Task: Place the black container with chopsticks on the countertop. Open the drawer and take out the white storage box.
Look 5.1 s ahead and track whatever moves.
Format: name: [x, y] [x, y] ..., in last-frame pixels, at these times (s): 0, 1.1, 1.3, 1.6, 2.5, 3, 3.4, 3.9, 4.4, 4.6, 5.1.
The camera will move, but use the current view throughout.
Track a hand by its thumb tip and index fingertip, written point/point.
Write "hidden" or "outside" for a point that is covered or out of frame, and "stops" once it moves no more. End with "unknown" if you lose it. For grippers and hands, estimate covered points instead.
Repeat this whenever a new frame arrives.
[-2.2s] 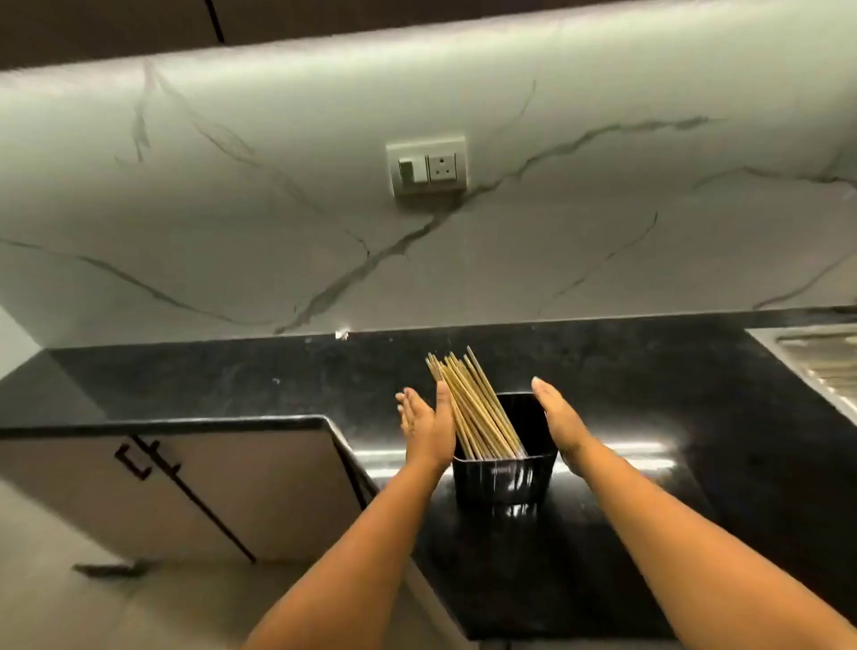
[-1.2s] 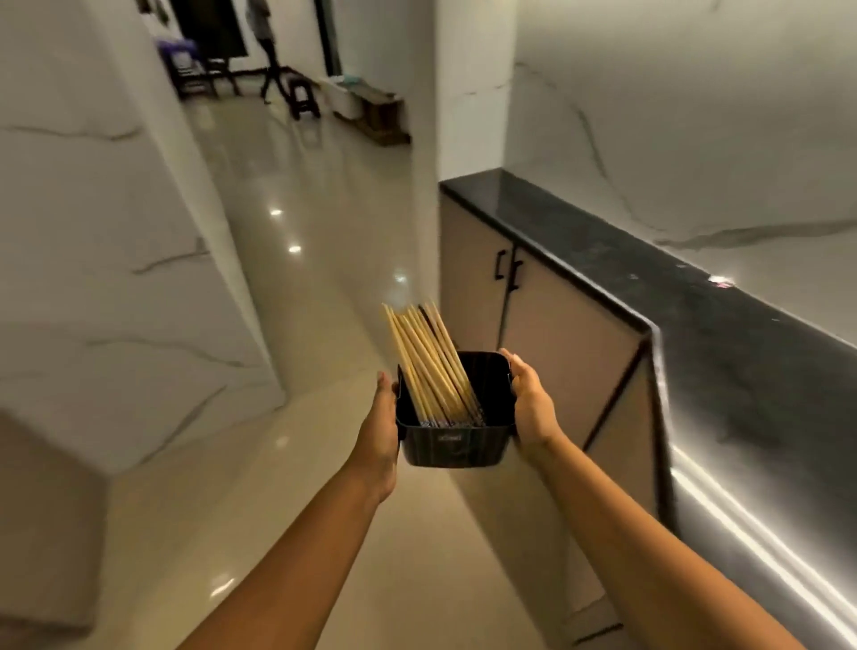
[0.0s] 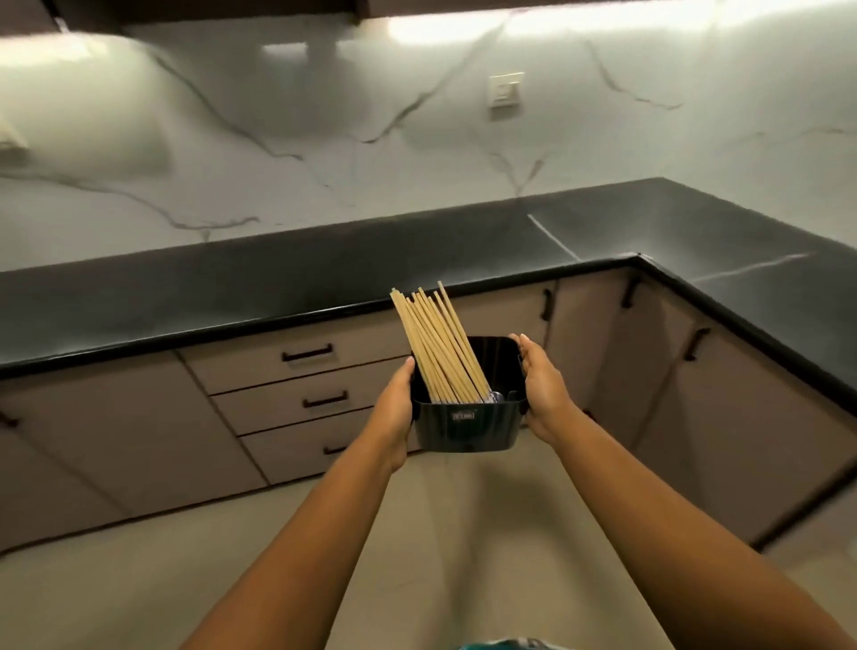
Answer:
black plastic container: [467, 399] [275, 258] stops
kitchen drawer with white interior: [305, 351] [305, 351] [305, 351] [305, 351] [311, 363] [310, 384] [312, 430] [297, 418] stops
left hand: [412, 362]/[442, 365] [235, 233]/[253, 239] [241, 231]/[258, 234] [243, 241]/[254, 250] [301, 355]/[305, 352] [292, 440]/[300, 434] [288, 531]/[297, 520] [271, 499]/[274, 488] [249, 394]/[226, 382] [253, 397]/[241, 393] [249, 415]/[250, 410]
right hand: [517, 338]/[487, 350] [296, 218]/[286, 227] [304, 222]/[300, 230] [306, 223]/[310, 231] [315, 363]/[313, 352] [306, 440]/[304, 432] [309, 527]/[308, 509] [290, 497]/[298, 492] [318, 390]/[354, 371] [343, 400]/[361, 394] [349, 394]/[352, 392]

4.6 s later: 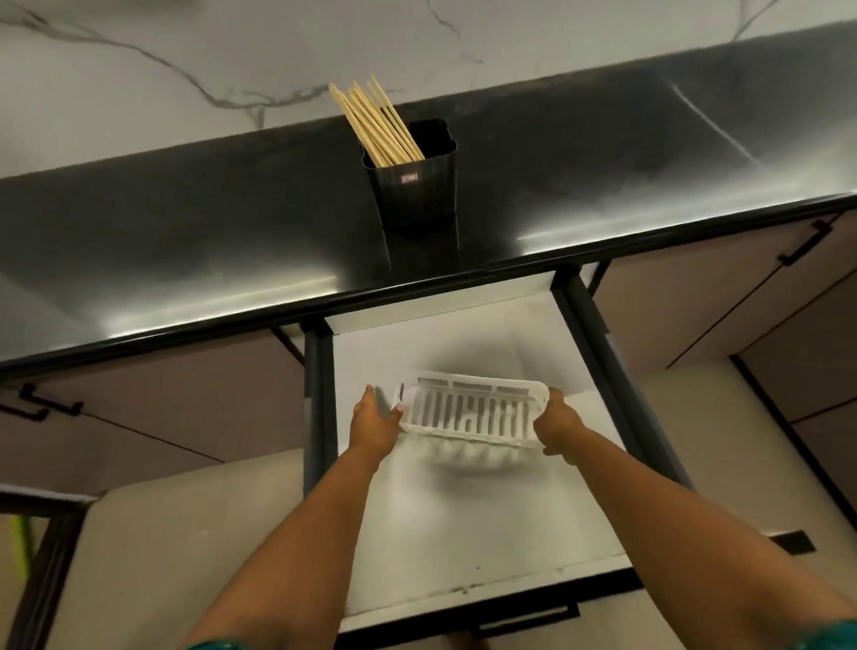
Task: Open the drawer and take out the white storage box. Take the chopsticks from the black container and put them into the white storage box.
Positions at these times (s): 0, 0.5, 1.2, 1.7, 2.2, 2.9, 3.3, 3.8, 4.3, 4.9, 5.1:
bunch of wooden chopsticks: hidden hidden hidden hidden hidden [399, 100] [406, 84] [440, 337] [466, 407] [455, 429] [453, 434]
left hand: [402, 408]/[374, 393] [401, 435]/[395, 421] [437, 273]/[376, 221] [431, 117]/[354, 38] [373, 135]/[325, 82] [367, 131]/[326, 77] [395, 78]/[396, 63] [417, 328]/[427, 320] [379, 415]/[380, 414] [395, 428]/[401, 426] [395, 431]/[400, 427]
right hand: [530, 410]/[544, 395] [537, 401]/[532, 391] [474, 259]/[497, 183] [449, 126]/[453, 24] [404, 132]/[412, 129] [412, 116]/[410, 115] [414, 115]/[398, 109] [485, 359]/[479, 372] [511, 418]/[504, 411] [484, 420]/[466, 415] [476, 427]/[456, 424]

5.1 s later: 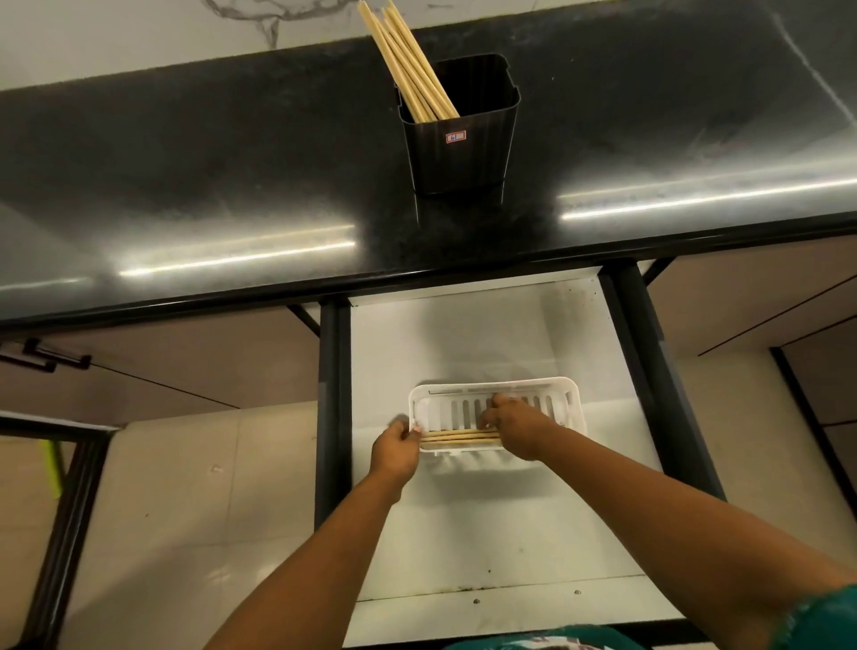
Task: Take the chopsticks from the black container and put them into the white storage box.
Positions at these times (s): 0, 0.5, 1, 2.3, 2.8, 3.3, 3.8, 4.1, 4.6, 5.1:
bunch of wooden chopsticks: [475, 436] [479, 438] [496, 433] stops
bunch of wooden chopsticks: hidden hidden hidden hidden hidden hidden [450, 38] outside [527, 251] [524, 390]
left hand: [415, 426]/[420, 421] [414, 427]/[413, 422] [416, 427]/[403, 419] [434, 326]/[418, 312] [411, 96]/[379, 26] [385, 96]/[364, 70] [398, 92]/[334, 35] [393, 7]/outside [527, 179]/[544, 165] [473, 337]/[483, 325]
right hand: [501, 429]/[479, 421] [503, 431]/[478, 422] [584, 384]/[560, 381] [554, 300]/[561, 304] [450, 79]/[451, 68] [439, 115]/[444, 101] [445, 56]/[451, 34] outside [515, 261]/[508, 250] [698, 344]/[616, 370]

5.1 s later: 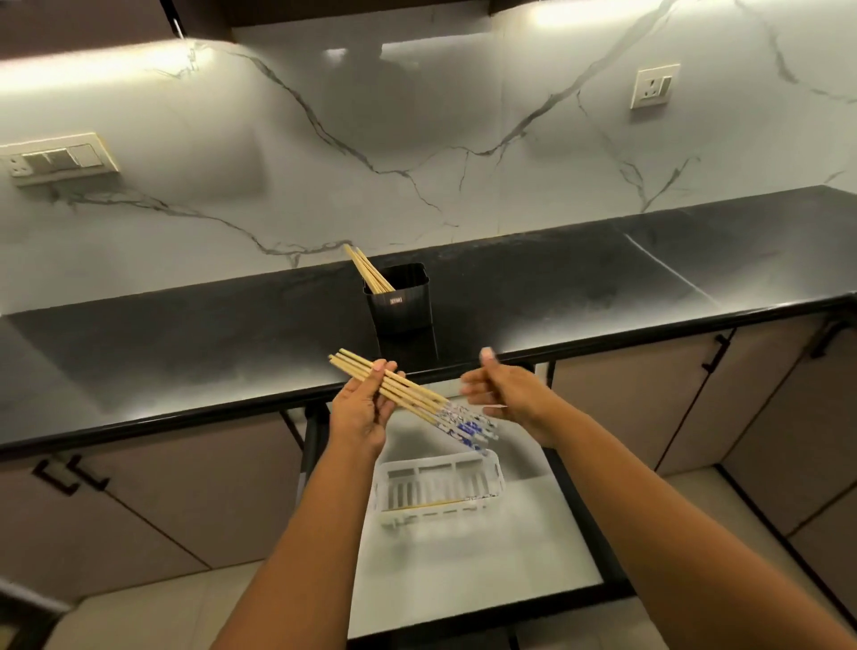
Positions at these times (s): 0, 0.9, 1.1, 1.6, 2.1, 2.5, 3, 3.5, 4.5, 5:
bunch of wooden chopsticks: [412, 398] [403, 437] [400, 452] [402, 450] [421, 468] [429, 480] [434, 483] [434, 484] [430, 478] hidden
left hand: [382, 368]/[388, 363] [414, 428]/[422, 424] [419, 444]/[427, 441] [407, 448]/[418, 445] [354, 461]/[357, 461] [403, 490]/[402, 475] [421, 493]/[409, 480] [417, 488]/[409, 479] [382, 321]/[377, 303] [360, 283]/[349, 261]
right hand: [480, 357]/[461, 386] [478, 397]/[484, 379] [444, 465]/[447, 426] [426, 469]/[433, 477] [463, 476]/[462, 476] [464, 487]/[461, 485] [468, 480]/[460, 472] [469, 490]/[457, 472] [396, 304]/[408, 305] [383, 273]/[385, 269]

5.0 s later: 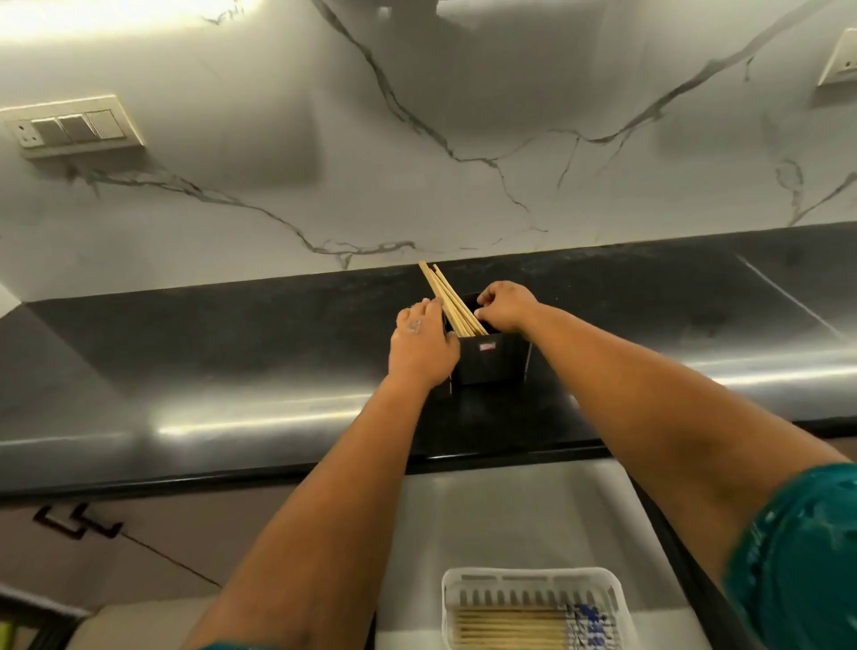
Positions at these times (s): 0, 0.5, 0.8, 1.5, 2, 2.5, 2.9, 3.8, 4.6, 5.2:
bunch of wooden chopsticks: hidden hidden [481, 282] [585, 429] [697, 610] [620, 567] [589, 550] [493, 567] [533, 604] [527, 595]
left hand: [452, 333]/[437, 296] [444, 345]/[440, 320] [448, 341]/[437, 317] [587, 371]/[586, 368] [690, 535]/[702, 517] [597, 524]/[622, 508] [624, 552]/[649, 532] [479, 552]/[493, 542] [515, 626]/[503, 571] [526, 639]/[490, 589]
right hand: [479, 313]/[479, 304] [473, 331]/[476, 321] [479, 300]/[485, 293] [578, 435]/[581, 435] [687, 615]/[673, 617] [756, 536]/[667, 553] [768, 533]/[650, 538] [556, 621]/[558, 591] [597, 614]/[582, 581] [585, 613]/[570, 576]

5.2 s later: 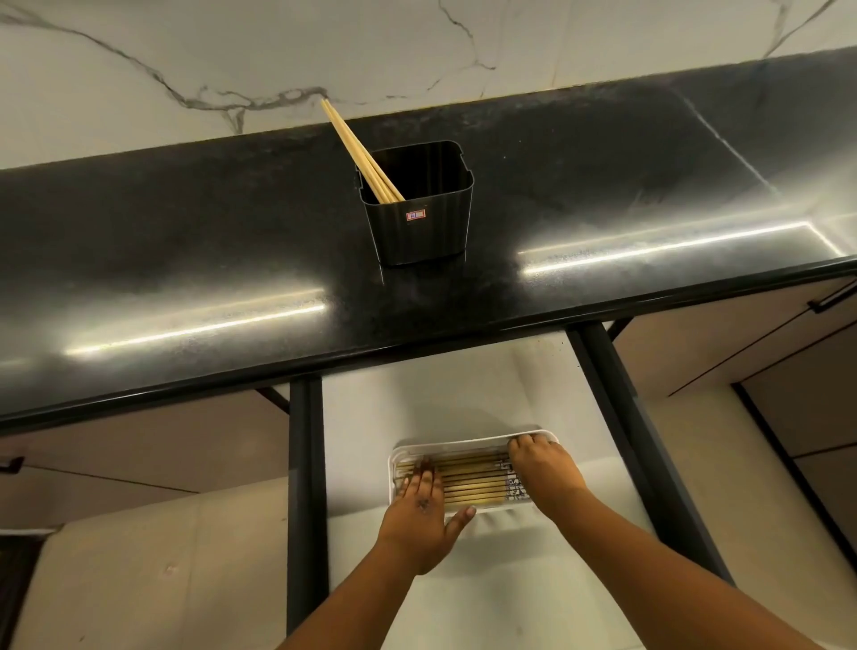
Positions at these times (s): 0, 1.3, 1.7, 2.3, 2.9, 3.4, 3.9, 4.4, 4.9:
bunch of wooden chopsticks: hidden hidden hidden hidden hidden hidden [390, 148] outside [533, 284]
left hand: [469, 510]/[436, 467] [374, 459]/[390, 472] [379, 451]/[387, 463] [421, 379]/[395, 356] [348, 174]/[313, 142] [349, 183]/[327, 161] [355, 185]/[337, 167] [366, 118]/[350, 96] [531, 173]/[552, 173]
right hand: [526, 474]/[512, 445] [565, 442]/[541, 458] [572, 440]/[557, 450] [497, 375]/[519, 343] [413, 150]/[408, 133] [382, 202]/[387, 184] [387, 173]/[396, 166] outside [522, 274]/[501, 280]

